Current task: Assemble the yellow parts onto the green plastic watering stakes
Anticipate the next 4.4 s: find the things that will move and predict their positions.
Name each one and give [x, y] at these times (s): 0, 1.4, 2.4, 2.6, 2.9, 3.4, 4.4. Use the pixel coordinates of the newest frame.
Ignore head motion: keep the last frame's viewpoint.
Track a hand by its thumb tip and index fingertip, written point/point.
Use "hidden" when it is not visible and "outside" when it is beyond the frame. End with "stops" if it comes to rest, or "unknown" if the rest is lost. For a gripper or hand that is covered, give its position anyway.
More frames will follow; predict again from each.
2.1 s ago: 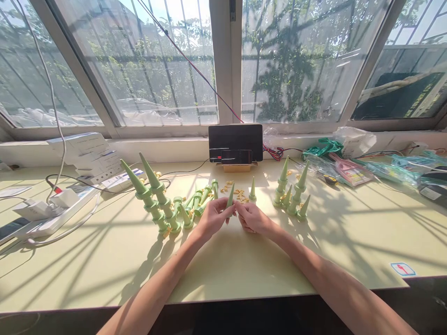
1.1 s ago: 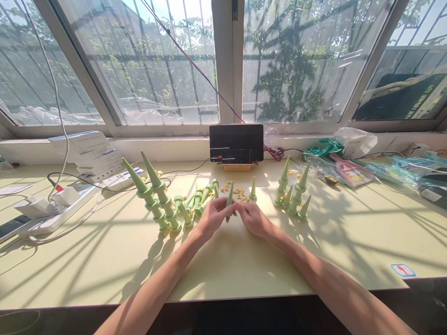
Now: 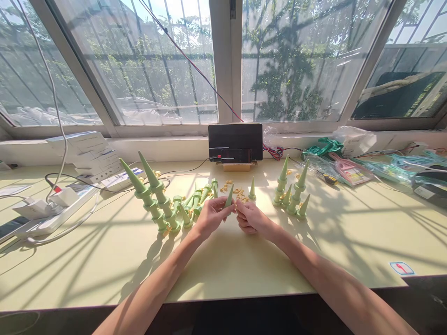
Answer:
green plastic watering stake: [229, 198] [231, 196] [238, 205] [235, 208] [243, 205] [189, 192] [179, 207]
left hand: [237, 206]/[238, 204] [239, 202]/[240, 202] [241, 212]/[236, 220] [240, 214]/[240, 220] [242, 214]/[237, 214] [244, 231]/[236, 235] [244, 231]/[240, 232]
right hand: [234, 198]/[247, 215] [237, 195]/[244, 211] [246, 195]/[246, 204] [236, 203]/[240, 207] [249, 194]/[251, 203] [186, 175]/[195, 186] [172, 195]/[183, 202]

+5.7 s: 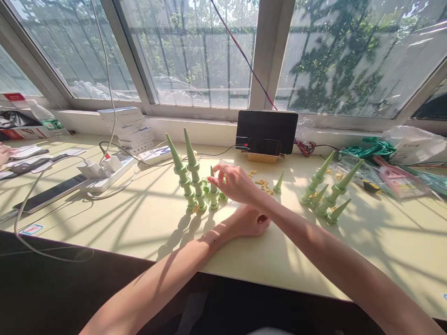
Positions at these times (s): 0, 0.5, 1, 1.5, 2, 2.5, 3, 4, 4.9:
green plastic watering stake: [279, 184] [279, 184] [279, 184] [279, 184] [284, 181] [286, 181] [288, 177] [273, 184] [265, 189]
left hand: [264, 218]/[262, 220] [265, 217]/[256, 220] [262, 206]/[254, 213] [250, 192]/[255, 180] [247, 190]/[252, 181] [245, 194]/[247, 185] [249, 197]/[253, 186] [259, 200]/[258, 198] [258, 199]/[255, 191]
right hand: [209, 179]/[212, 176] [281, 171]/[278, 176] [283, 176]/[284, 175] [275, 185]/[278, 181] [273, 186]/[274, 186] [274, 186]/[274, 187] [271, 181]/[272, 184] [257, 190]/[259, 198] [273, 182]/[271, 185]

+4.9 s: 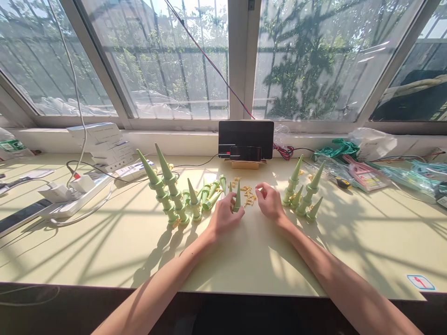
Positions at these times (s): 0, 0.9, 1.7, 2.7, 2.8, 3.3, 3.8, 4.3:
right hand: [256, 189]/[255, 192] [249, 203]/[242, 201] [249, 204]/[243, 204] [251, 191]/[251, 198] stops

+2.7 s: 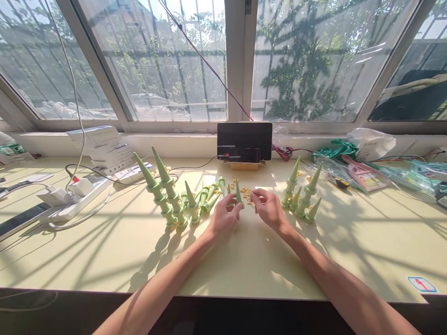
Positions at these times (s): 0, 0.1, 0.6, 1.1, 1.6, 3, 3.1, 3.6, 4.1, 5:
small yellow valve part: [251, 195] [252, 196] [250, 196] [249, 197] [249, 197] [248, 202] [248, 201] [247, 200] [246, 205] [248, 206]
right hand: [250, 193]/[250, 200] [250, 194]/[250, 200] [248, 195]/[248, 202] [248, 196]/[248, 203] [248, 196]/[248, 203] [247, 197]/[251, 209] [247, 197]/[251, 208] [247, 201]/[247, 206] [248, 204]/[249, 211] [248, 204]/[255, 215]

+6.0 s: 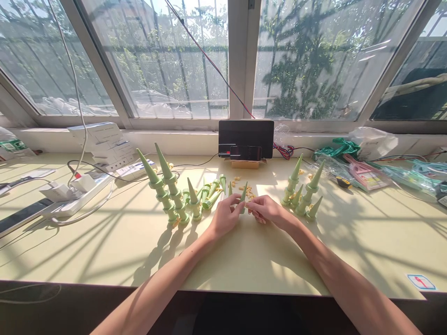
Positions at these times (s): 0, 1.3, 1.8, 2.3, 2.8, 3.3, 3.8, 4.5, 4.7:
left hand: [246, 202]/[246, 202] [251, 208]/[246, 208] [250, 209]/[246, 209] [249, 211]/[241, 214] [247, 213]/[236, 214] [246, 212]/[235, 213] [247, 212]/[237, 213] [248, 210]/[243, 210] [249, 209]/[246, 206]

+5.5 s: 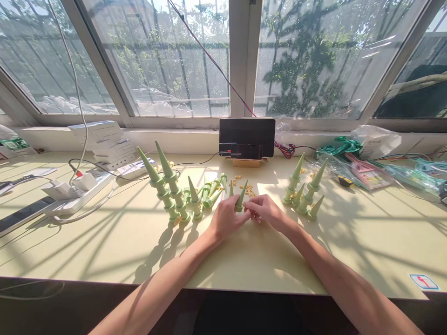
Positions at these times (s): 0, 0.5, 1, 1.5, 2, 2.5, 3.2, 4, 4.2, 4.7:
left hand: [248, 208]/[240, 212] [248, 208]/[242, 211] [249, 208]/[241, 211] [247, 208]/[241, 210] [246, 209]/[239, 212] [248, 204]/[250, 202] [250, 205]/[250, 204] [250, 206]/[250, 197] [250, 208]/[250, 196] [248, 207]/[246, 193]
right hand: [243, 203]/[248, 216] [243, 202]/[248, 215] [243, 202]/[247, 214] [242, 203]/[245, 214] [243, 205]/[248, 217] [249, 198]/[250, 208] [250, 198]/[250, 204] [250, 200]/[250, 206] [249, 199]/[252, 208] [248, 198]/[254, 203]

